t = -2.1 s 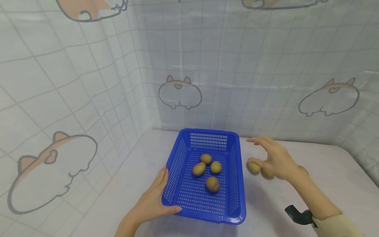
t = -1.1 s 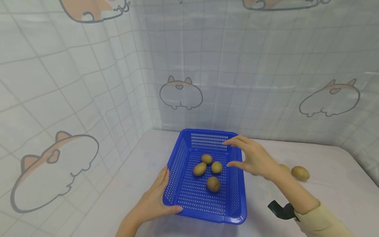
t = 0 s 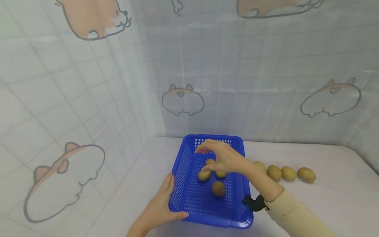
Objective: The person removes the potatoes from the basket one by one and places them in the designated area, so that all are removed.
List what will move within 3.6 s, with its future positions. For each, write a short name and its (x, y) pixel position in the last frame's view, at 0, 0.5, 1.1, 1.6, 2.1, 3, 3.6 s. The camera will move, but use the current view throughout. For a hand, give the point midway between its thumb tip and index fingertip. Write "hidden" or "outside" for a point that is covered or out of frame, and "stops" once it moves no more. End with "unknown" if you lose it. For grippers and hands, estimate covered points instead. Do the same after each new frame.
oval yellow potato: (204, 175) (204, 175) (204, 175) (204, 175) (202, 175) (201, 177) (192, 159)
right hand: (194, 164) (187, 166) (188, 166) (189, 172) (193, 175) (193, 181) (184, 162)

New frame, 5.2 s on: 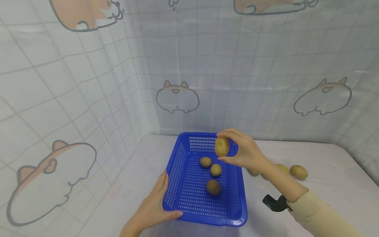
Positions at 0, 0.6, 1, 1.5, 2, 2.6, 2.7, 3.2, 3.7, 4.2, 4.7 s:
oval yellow potato: (222, 147) (234, 147) (243, 148) (254, 152) (265, 156) (273, 161) (273, 161) (269, 173) (265, 181) (262, 182) (260, 183)
right hand: (215, 149) (227, 150) (236, 150) (246, 154) (259, 157) (266, 162) (267, 163) (265, 174) (259, 183) (257, 184) (255, 184)

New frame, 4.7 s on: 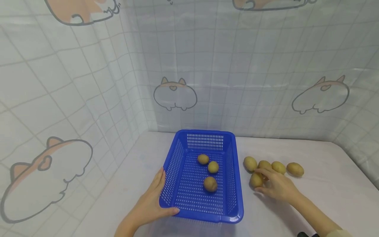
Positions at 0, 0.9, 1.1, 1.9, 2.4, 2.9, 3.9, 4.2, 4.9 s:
right hand: (252, 182) (265, 162) (262, 161) (246, 152) (236, 152) (232, 151) (214, 149) (208, 149) (193, 151)

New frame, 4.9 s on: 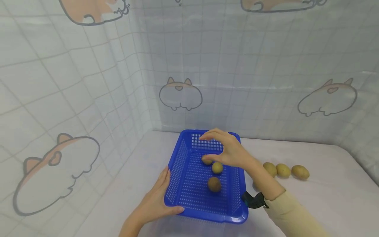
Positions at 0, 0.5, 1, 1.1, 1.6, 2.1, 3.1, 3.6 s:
round brownish potato: (214, 184) (214, 184) (214, 184) (214, 184) (214, 184) (214, 185) (197, 163) (203, 150)
right hand: (198, 151) (188, 155) (187, 159) (187, 162) (197, 176) (209, 189) (189, 168) (193, 153)

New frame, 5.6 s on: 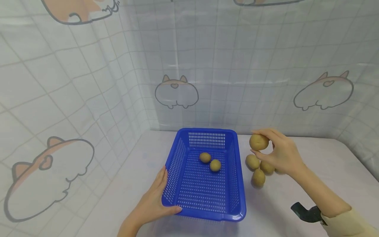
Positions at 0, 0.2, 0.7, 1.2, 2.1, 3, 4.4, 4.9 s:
round brownish potato: (259, 142) (266, 142) (278, 145) (284, 149) (291, 150) (278, 175) (273, 181) (273, 181)
right hand: (251, 144) (259, 143) (270, 146) (276, 151) (284, 152) (271, 177) (270, 179) (265, 166)

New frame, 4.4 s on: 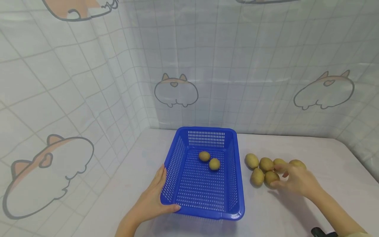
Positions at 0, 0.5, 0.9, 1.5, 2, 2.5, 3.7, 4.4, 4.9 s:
right hand: (269, 178) (263, 165) (257, 156) (239, 148) (227, 149) (213, 151) (185, 152) (183, 149) (186, 153)

